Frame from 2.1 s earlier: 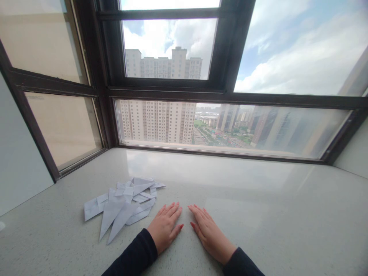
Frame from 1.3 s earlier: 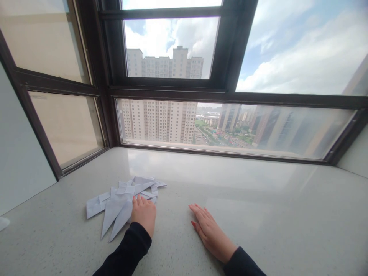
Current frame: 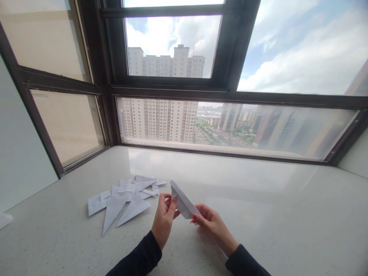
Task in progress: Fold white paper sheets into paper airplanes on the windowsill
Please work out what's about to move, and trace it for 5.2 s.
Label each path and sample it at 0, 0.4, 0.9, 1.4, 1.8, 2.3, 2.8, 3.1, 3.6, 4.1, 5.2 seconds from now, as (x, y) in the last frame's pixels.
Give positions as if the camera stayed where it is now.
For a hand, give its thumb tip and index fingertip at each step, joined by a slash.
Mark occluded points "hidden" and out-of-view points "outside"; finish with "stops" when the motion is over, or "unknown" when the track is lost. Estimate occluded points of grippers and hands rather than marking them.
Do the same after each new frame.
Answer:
white folded paper boat: (184, 202) (190, 201) (189, 201) (189, 201) (189, 201) (189, 201) (191, 197) (189, 202) (186, 206) (186, 207) (184, 204)
white folded paper boat: (147, 193) hidden hidden hidden hidden (162, 186) (178, 201) (183, 207) (185, 209) (185, 208) (183, 205)
left hand: (177, 199)/(174, 201) (160, 198)/(164, 188) (148, 196)/(150, 193) (146, 196)/(150, 194) (147, 196)/(150, 193) (161, 192)/(164, 184) (172, 196)/(172, 194) (178, 202)/(176, 199) (179, 210)/(178, 196) (181, 204)/(182, 198) (177, 201)/(179, 197)
right hand: (194, 215)/(190, 213) (199, 208)/(198, 210) (199, 207)/(198, 210) (199, 207)/(198, 210) (199, 207)/(198, 210) (199, 207)/(198, 210) (201, 206)/(200, 206) (198, 209)/(196, 209) (196, 211)/(193, 211) (195, 212)/(193, 211) (199, 206)/(204, 196)

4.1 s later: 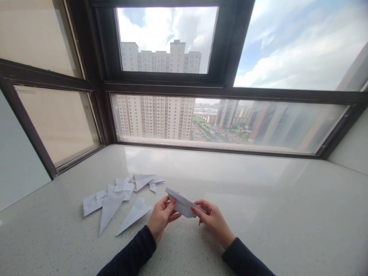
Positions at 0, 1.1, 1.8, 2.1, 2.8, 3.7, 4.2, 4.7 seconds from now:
white folded paper boat: (101, 195) (101, 195) (101, 195) (101, 195) (101, 195) hidden hidden (104, 167)
white paper airplane: (110, 208) (110, 208) (110, 208) (110, 208) (110, 208) (110, 208) (110, 208) (112, 188)
left hand: (178, 201)/(179, 195) (174, 198)/(176, 194) (176, 200)/(178, 198) (176, 200)/(178, 199) (176, 200)/(178, 198) (111, 188)/(110, 180) unknown
right hand: (192, 208)/(191, 207) (196, 202)/(201, 192) (194, 206)/(194, 208) stops

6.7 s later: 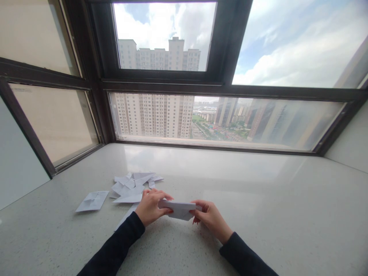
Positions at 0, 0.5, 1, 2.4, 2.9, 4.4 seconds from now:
white folded paper boat: (182, 211) (181, 213) (182, 209) (180, 202) (178, 201) (185, 201)
white folded paper boat: (182, 212) (181, 214) (182, 210) (180, 203) (178, 202) (185, 202)
white folded paper boat: (179, 210) (180, 214) (181, 211) (180, 204) (178, 203) (185, 203)
left hand: (172, 213)/(173, 202) (171, 215)/(171, 215) (174, 213)/(174, 215) (177, 197)/(179, 194) (175, 195)/(176, 192) (176, 202)/(178, 198)
right hand: (189, 210)/(186, 210) (189, 213)/(186, 212) (189, 206)/(188, 208) (194, 200)/(194, 198) (194, 200)/(193, 199) (198, 200)/(197, 202)

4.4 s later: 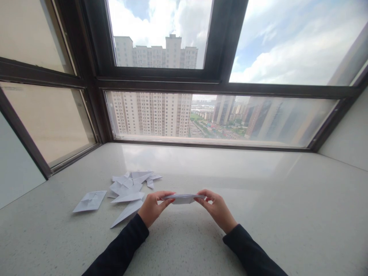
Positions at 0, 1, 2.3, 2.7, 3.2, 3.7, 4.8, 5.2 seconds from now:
white folded paper boat: (183, 199) (184, 203) (182, 210) (199, 194) (215, 183) (213, 181) (215, 180) (217, 179)
white folded paper boat: (183, 199) (184, 203) (182, 210) (199, 195) (215, 184) (213, 181) (215, 180) (217, 179)
white folded paper boat: (183, 200) (184, 204) (182, 211) (198, 196) (215, 185) (213, 182) (214, 180) (217, 180)
left hand: (174, 200)/(176, 196) (174, 205)/(180, 200) (178, 206)/(179, 211) (167, 201)/(173, 191) (165, 204)/(176, 199) (165, 205)/(175, 203) stops
right hand: (196, 198)/(195, 199) (193, 201)/(192, 204) (188, 206)/(189, 208) (209, 189)/(210, 195) (225, 182)/(226, 186) (223, 180)/(223, 183) (226, 179)/(227, 176) (223, 173)/(224, 169)

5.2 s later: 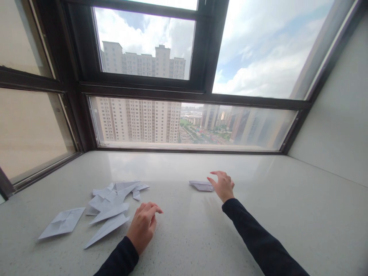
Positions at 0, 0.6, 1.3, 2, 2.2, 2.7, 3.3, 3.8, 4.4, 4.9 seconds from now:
white paper airplane: (110, 212) (112, 210) (114, 208) (171, 221) (172, 220) (174, 210) (170, 217) (170, 214) stops
white paper airplane: (108, 228) (108, 228) (108, 228) (108, 228) (108, 228) (120, 225) (119, 229) (144, 212) (161, 217) (162, 209)
left hand: (152, 218)/(163, 217) (127, 206)/(136, 195) (116, 205)/(124, 201) (171, 218)/(169, 225) (168, 217)/(167, 221) (125, 222)/(124, 202) (113, 240)/(112, 221) (148, 200)/(144, 197) (165, 212)/(166, 204) (165, 212)/(169, 211)
right hand: (209, 179)/(210, 175) (174, 221)/(170, 220) (176, 225)/(170, 221) (172, 220)/(171, 213) (173, 220)/(170, 217) (178, 211)/(176, 210) (172, 217)/(171, 215) (175, 213)/(173, 217) (176, 211)/(175, 218) (179, 208)/(179, 216)

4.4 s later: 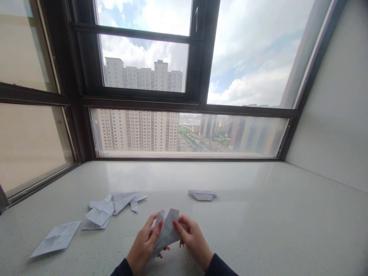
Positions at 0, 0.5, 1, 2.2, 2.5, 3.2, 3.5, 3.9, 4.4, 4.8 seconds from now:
white paper airplane: (158, 228) (159, 220) (159, 216) (167, 230) (168, 231) (168, 231) (168, 232) (168, 231) (168, 232) (173, 223)
left hand: (163, 224)/(164, 215) (162, 224)/(167, 223) (162, 222)/(166, 223) (164, 226)/(173, 234) (168, 229)/(174, 236) (168, 232)/(175, 236) (168, 232)/(175, 236) (168, 230)/(174, 235) (170, 234)/(175, 239) (150, 211)/(152, 210)
right hand: (174, 223)/(173, 231) (177, 219)/(177, 228) (175, 221)/(176, 229) (174, 223)/(175, 228) (174, 223)/(176, 228) (174, 223)/(176, 228) (174, 223)/(176, 227) (176, 223)/(178, 218) (172, 227)/(174, 230) (178, 217)/(181, 224)

